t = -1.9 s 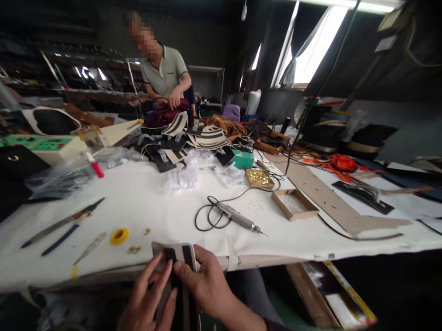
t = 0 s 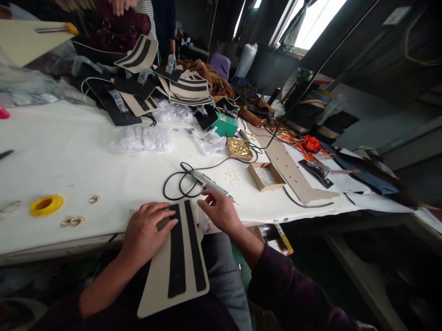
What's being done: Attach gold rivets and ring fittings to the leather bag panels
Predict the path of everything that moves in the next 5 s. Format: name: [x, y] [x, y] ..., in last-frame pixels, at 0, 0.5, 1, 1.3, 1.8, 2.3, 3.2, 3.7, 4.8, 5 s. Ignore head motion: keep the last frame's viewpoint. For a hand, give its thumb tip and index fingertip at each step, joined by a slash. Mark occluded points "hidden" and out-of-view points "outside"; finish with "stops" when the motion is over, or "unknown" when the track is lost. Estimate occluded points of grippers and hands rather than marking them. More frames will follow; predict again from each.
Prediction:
beige leather panel with black stripes: [176, 257] [177, 256] [176, 257] [177, 256] [179, 237] [179, 240] [181, 256] [181, 256] stops
small gold rivet: hidden hidden hidden hidden hidden [225, 181] [172, 215] stops
right hand: [200, 201]/[201, 195] [234, 182]/[232, 181] [233, 184]/[232, 185] [233, 182]/[235, 185] [234, 181]/[235, 185] [226, 179]/[225, 184] [176, 214]/[175, 217] [175, 213]/[176, 215] [206, 191]/[209, 181] [206, 187]/[208, 182]

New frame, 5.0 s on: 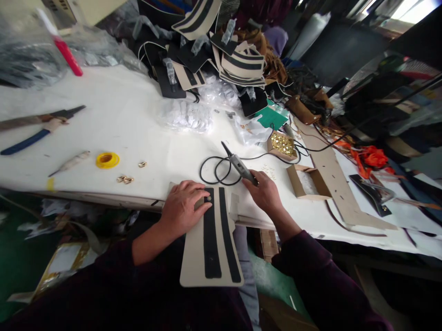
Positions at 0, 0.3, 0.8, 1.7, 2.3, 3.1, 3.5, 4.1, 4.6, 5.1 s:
beige leather panel with black stripes: [210, 236] [210, 237] [210, 240] [210, 239] [209, 237] [224, 234] [223, 230] [218, 232] [192, 270] [170, 261]
gray corded electric screwdriver: [244, 172] [262, 164] [251, 165] [237, 172] [233, 167] [252, 182] [256, 187] stops
small gold rivet: [208, 199] [208, 198] hidden hidden hidden [209, 203] [202, 213] [186, 238] [166, 305] [156, 294]
left hand: [208, 202]/[209, 196] [209, 202]/[209, 196] [208, 201]/[209, 195] [208, 201]/[209, 194] [208, 202]/[209, 194] [206, 204]/[208, 185] [219, 227]/[209, 221] [166, 252]/[157, 227] [213, 224]/[213, 205] [186, 216]/[185, 213]
right hand: [245, 179]/[246, 174] [254, 161]/[244, 165] [219, 173]/[221, 176] [206, 178]/[212, 184] [212, 182]/[212, 179] [251, 185]/[257, 173] unknown

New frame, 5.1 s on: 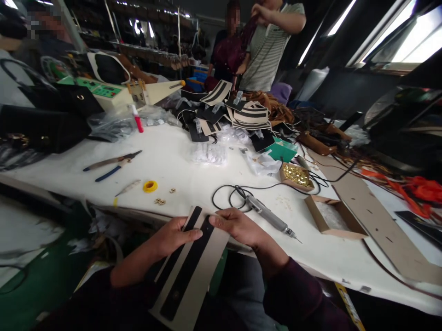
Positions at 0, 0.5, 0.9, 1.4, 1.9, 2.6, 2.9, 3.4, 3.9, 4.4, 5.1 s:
beige leather panel with black stripes: [189, 269] [153, 265] [173, 245] [201, 280] [220, 286] [216, 275] [216, 275] [222, 268] [214, 264] [201, 260] [200, 257]
gold ring fitting: [172, 190] [171, 188] [180, 193] [214, 252] [229, 264] [226, 261] [225, 260] [226, 257] hidden hidden hidden
small gold rivet: [176, 296] hidden hidden hidden hidden hidden hidden hidden hidden [193, 286] [195, 278]
left hand: [203, 231]/[202, 232] [160, 238]/[163, 236] [154, 251]/[172, 238] [186, 271]/[203, 264] [203, 269]/[223, 267] [195, 266]/[220, 260] [193, 266]/[218, 258] [198, 262]/[218, 256] [213, 244]/[216, 237] [209, 226]/[208, 207] [212, 222]/[215, 218]
right hand: [211, 221]/[218, 234] [172, 190]/[170, 189] [178, 194]/[182, 195] [214, 257]/[214, 249] [231, 264]/[227, 257] [227, 266]/[227, 265] [227, 266]/[226, 266] [232, 320]/[225, 261] [227, 250]/[225, 245] [220, 227]/[219, 227] [216, 220]/[218, 221]

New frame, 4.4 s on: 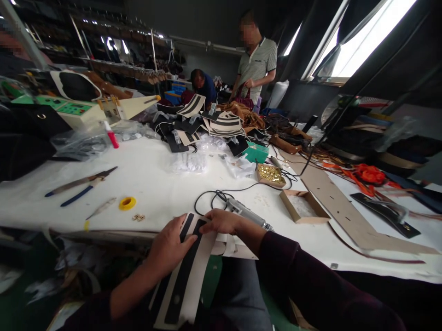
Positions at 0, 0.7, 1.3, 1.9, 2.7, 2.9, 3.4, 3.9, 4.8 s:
beige leather panel with black stripes: [184, 271] [184, 268] [185, 268] [189, 267] [198, 244] [198, 244] [199, 240] [200, 238] [187, 268]
small gold rivet: [177, 300] [179, 292] [180, 292] [180, 292] hidden hidden hidden hidden [180, 291]
left hand: [191, 234]/[189, 215] [194, 230]/[197, 225] stops
right hand: [201, 233]/[200, 233] [199, 227]/[201, 228] [200, 224]/[201, 215] [271, 207]/[271, 205] [271, 207]/[270, 209] [273, 206]/[271, 210] [274, 206]/[272, 211] [274, 206]/[274, 212] [264, 200]/[264, 203]

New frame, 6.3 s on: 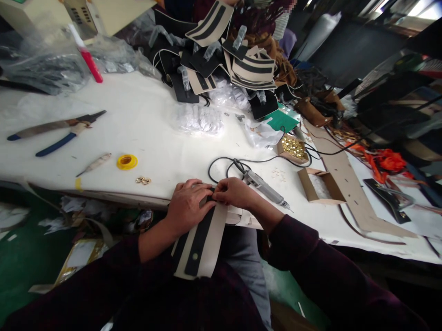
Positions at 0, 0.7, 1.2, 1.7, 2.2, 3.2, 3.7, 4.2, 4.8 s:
gray corded electric screwdriver: [266, 189] [266, 189] [266, 189] [266, 189] [266, 189] [275, 175] [256, 166] [252, 166] [241, 169]
right hand: [214, 197]/[217, 197] [211, 200]/[216, 195] [214, 197]/[212, 197] [214, 197]/[216, 197] [215, 195]/[216, 198] [277, 172]/[267, 176] [228, 166]/[229, 177] [224, 167]/[226, 176] [211, 177]/[220, 185]

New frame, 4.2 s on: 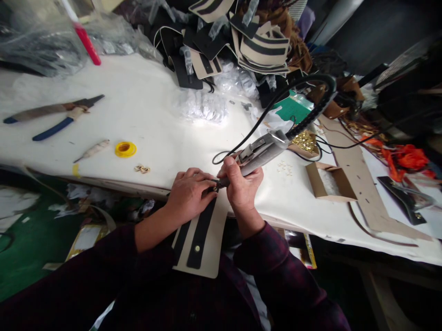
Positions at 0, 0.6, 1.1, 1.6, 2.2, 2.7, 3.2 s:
beige leather panel with black stripes: [200, 232] [201, 232] [201, 231] [202, 228] [207, 233] [272, 273] [378, 255]
gray corded electric screwdriver: [257, 155] [245, 159] [247, 156] [260, 155] [289, 189] stops
small gold rivet: [197, 248] [197, 248] [197, 248] [196, 246] [202, 251] [262, 259] [356, 272]
small gold rivet: hidden hidden hidden [215, 188] [236, 200] [278, 223] [425, 220]
left hand: [215, 192]/[216, 186] [214, 191]/[216, 185] [215, 192]/[216, 185] [215, 192]/[217, 186] [216, 193]/[217, 186] [192, 193]/[188, 181] [271, 226]/[253, 208]
right hand: [226, 156]/[229, 166] [212, 166]/[221, 176] [211, 163]/[222, 176] [251, 163]/[256, 157] [230, 235]/[222, 231] [298, 319]/[270, 285] [391, 280]/[361, 260]

